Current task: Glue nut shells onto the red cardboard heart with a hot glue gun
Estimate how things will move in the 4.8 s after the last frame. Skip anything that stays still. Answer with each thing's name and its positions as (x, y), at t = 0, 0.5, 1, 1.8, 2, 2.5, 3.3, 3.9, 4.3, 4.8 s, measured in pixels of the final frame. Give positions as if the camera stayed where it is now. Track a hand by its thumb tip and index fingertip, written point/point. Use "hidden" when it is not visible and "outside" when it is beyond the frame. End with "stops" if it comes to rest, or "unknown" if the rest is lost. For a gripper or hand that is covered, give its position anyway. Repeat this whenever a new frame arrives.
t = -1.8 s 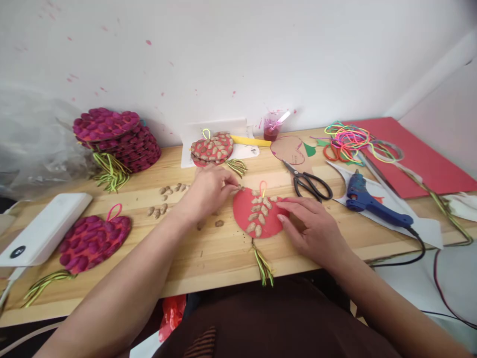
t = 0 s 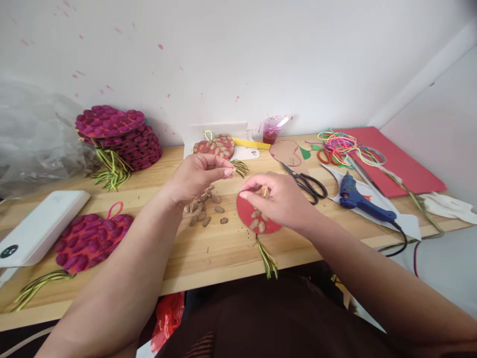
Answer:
tan nut shell: (233, 170) (249, 190) (255, 189) (253, 180) (253, 180) (249, 179) hidden hidden hidden hidden
small brown nut shell: (241, 194) (228, 240) (235, 234) stops
left hand: (238, 174)/(233, 171) (242, 188)/(246, 191) (251, 186)/(250, 190) (240, 175)/(246, 175) (247, 178)/(254, 178) (246, 181)/(250, 182) (234, 183)/(235, 185) (229, 180)/(233, 182) stops
right hand: (243, 196)/(241, 196) (227, 246)/(233, 240) (293, 224)/(288, 222) (346, 206)/(345, 202) (367, 199)/(369, 194) (359, 209)/(364, 197) (357, 208)/(361, 197) (358, 209)/(362, 198) (356, 209)/(361, 199) (363, 206)/(362, 193)

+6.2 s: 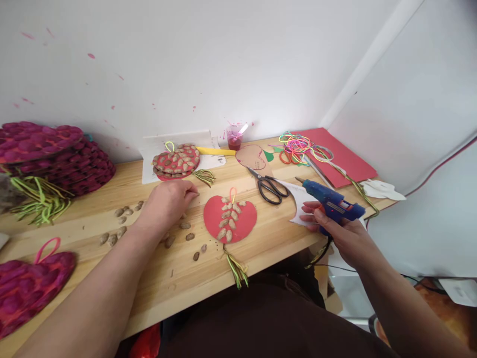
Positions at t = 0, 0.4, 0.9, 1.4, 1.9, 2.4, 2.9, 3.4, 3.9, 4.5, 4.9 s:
blue hot glue gun: (332, 202) (332, 180) (322, 190) (274, 201) (273, 205) (275, 210) (271, 213) stops
white cardboard offcut: (307, 206) (312, 188) (321, 190) stops
left hand: (194, 193)/(194, 197) (193, 193)/(194, 196) (191, 192)/(194, 195) (208, 190)/(205, 192) (209, 191)/(205, 197) (210, 194)/(206, 199) (211, 194)/(210, 194) stops
right hand: (314, 207)/(309, 204) (316, 187)/(313, 188) (299, 198)/(294, 194) (258, 215)/(261, 226) (258, 221)/(253, 231) (257, 225)/(257, 238) (254, 229)/(256, 249) (253, 232)/(244, 230) (253, 231)/(251, 241) (255, 232)/(252, 239) (255, 229)/(254, 239)

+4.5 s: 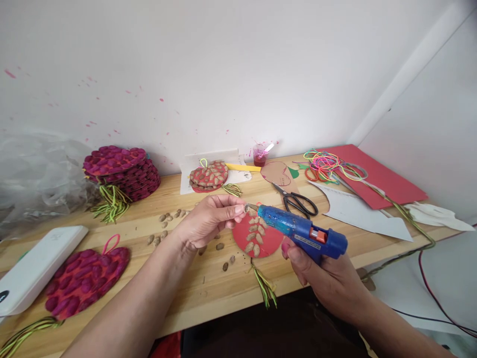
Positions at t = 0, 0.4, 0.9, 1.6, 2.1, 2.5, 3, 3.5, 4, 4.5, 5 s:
blue hot glue gun: (306, 232) (306, 231) (305, 231) (304, 236) (301, 236) (302, 238) (303, 238) (303, 238) (301, 219) (300, 208) (296, 212)
tan nut shell: (246, 209) (246, 208) (246, 208) (244, 203) (244, 206) (245, 206) (245, 206) (244, 206) (240, 200) (246, 209) (248, 210)
left hand: (247, 208)/(244, 209) (248, 209)/(244, 210) (247, 208)/(244, 208) (244, 205)/(240, 208) (246, 207)/(242, 208) (246, 207)/(242, 208) (246, 207)/(242, 208) (246, 207)/(242, 209) (242, 202)/(238, 201) (240, 207)/(244, 210) (241, 209)/(245, 211)
right hand: (288, 248)/(284, 255) (288, 245)/(287, 255) (288, 246)/(289, 257) (287, 251)/(284, 259) (284, 253)/(291, 268) (285, 252)/(289, 267) (285, 252)/(291, 267) (284, 252)/(293, 267) (288, 232)/(295, 250) (285, 221)/(276, 227) (282, 224)/(270, 218)

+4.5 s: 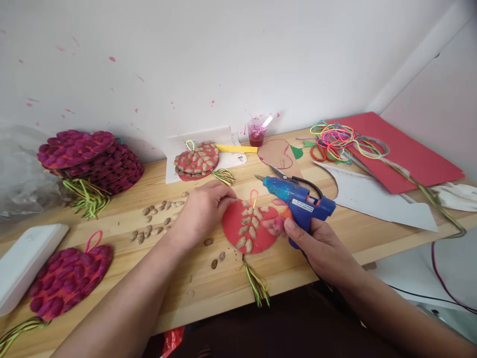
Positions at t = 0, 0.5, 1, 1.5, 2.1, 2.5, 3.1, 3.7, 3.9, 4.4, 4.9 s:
blue hot glue gun: (301, 201) (296, 205) (296, 207) (294, 207) (292, 204) stops
left hand: (230, 198)/(235, 201) (233, 199)/(237, 201) (232, 200)/(238, 202) (232, 200)/(238, 202) (228, 197)/(236, 190) (233, 197)/(237, 198) (233, 198)/(239, 202) stops
right hand: (281, 219)/(271, 222) (277, 221)/(264, 211) (276, 220)/(267, 218) (277, 223)/(271, 228) (275, 221)/(264, 214) (274, 221)/(263, 215) (274, 222)/(265, 212) (273, 223)/(263, 210) stops

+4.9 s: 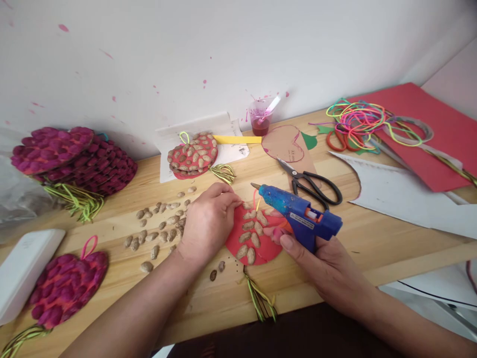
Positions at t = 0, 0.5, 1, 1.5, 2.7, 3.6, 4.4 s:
blue hot glue gun: (300, 214) (302, 213) (305, 210) (303, 211) (304, 210) (325, 209) (315, 211)
left hand: (233, 199)/(241, 204) (234, 200)/(241, 204) (219, 194)/(230, 187) (223, 217)/(244, 196) (234, 219)/(242, 211) (219, 203)/(235, 184) (202, 265)/(208, 267)
right hand: (279, 235)/(265, 218) (278, 235)/(266, 215) (281, 233)/(273, 220) (279, 235)/(275, 215) (276, 229)/(279, 217) (299, 229)/(298, 204) (289, 229)/(290, 204)

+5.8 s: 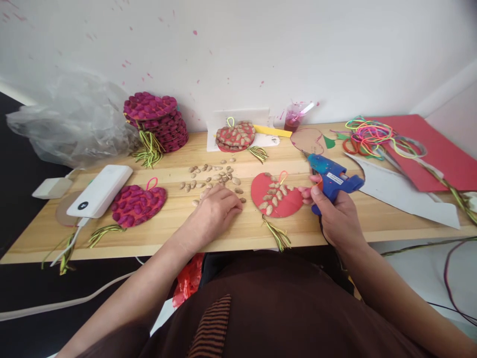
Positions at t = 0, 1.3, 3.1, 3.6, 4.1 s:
left hand: (239, 206)/(240, 212) (235, 202)/(241, 205) (260, 217)/(270, 207) unknown

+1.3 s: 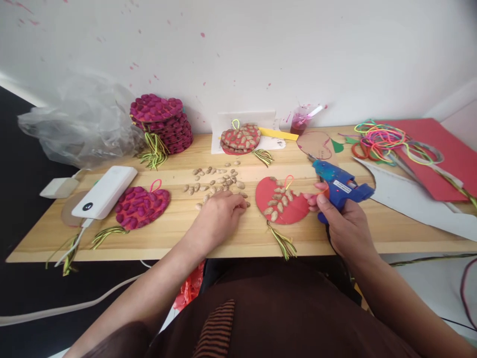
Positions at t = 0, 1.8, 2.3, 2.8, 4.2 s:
left hand: (240, 207)/(246, 210) (265, 224)/(276, 214) unknown

